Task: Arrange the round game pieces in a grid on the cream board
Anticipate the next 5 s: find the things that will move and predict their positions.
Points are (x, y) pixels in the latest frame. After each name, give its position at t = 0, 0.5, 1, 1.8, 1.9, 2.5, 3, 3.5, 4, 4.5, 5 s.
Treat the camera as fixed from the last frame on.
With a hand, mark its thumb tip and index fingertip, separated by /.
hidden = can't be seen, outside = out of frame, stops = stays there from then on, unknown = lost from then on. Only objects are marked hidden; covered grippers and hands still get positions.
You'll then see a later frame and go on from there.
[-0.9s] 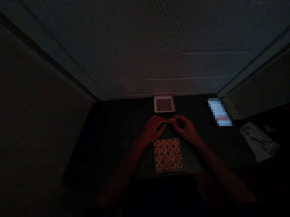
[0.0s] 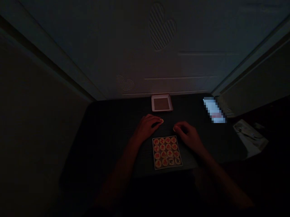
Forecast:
round wooden game piece with red character: (175, 128) (184, 152) (183, 160) (177, 161) (177, 161) (171, 162) stops
right hand: (175, 128)/(174, 128) (186, 155)/(184, 153) (186, 166)/(184, 165) (182, 166)/(179, 163) (182, 167)/(179, 163) (175, 165)/(172, 162) (181, 162)/(177, 157) (179, 161)/(178, 154) (181, 158)/(180, 153) (180, 125)/(178, 124) (162, 121)/(163, 119)

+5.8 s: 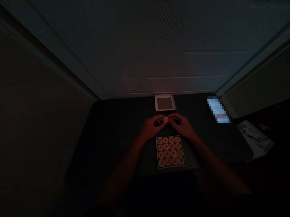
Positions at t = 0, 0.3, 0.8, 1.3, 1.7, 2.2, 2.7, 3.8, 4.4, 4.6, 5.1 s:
round wooden game piece with red character: (166, 120) (167, 119) (167, 119) (168, 120) (168, 118) (168, 119) (171, 119) (200, 173) (187, 174) (184, 176) (182, 172)
right hand: (168, 121)/(167, 119) (168, 121)/(167, 119) (167, 121)/(167, 119) (166, 124)/(166, 120) (168, 120)/(167, 121) (168, 120)/(166, 119) (169, 121)/(169, 119) (189, 160)/(187, 157) (186, 160)/(185, 157) (184, 161)/(184, 161) (185, 160)/(184, 160)

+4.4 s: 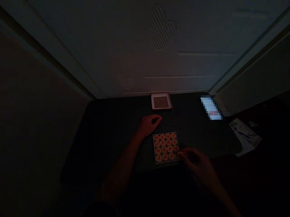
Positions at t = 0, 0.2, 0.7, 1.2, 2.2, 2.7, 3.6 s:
round wooden game piece with red character: (180, 154) (178, 156) (177, 155) (177, 154) (209, 158) (209, 158) hidden
square cream tray of round game pieces: (167, 148) (167, 148) (167, 148) (167, 148) (166, 148) (165, 137) (163, 133)
left hand: (161, 120)/(162, 119) (161, 120)/(162, 119) (161, 120)/(162, 119) (161, 120)/(162, 119) (158, 170)/(154, 136) (157, 154)/(156, 128) (158, 149)/(157, 128)
right hand: (182, 155)/(181, 153) (180, 156)/(180, 156) (181, 155)/(180, 156) (180, 160)/(178, 156) (172, 167)/(173, 138) (170, 151)/(171, 127) (167, 142)/(167, 125)

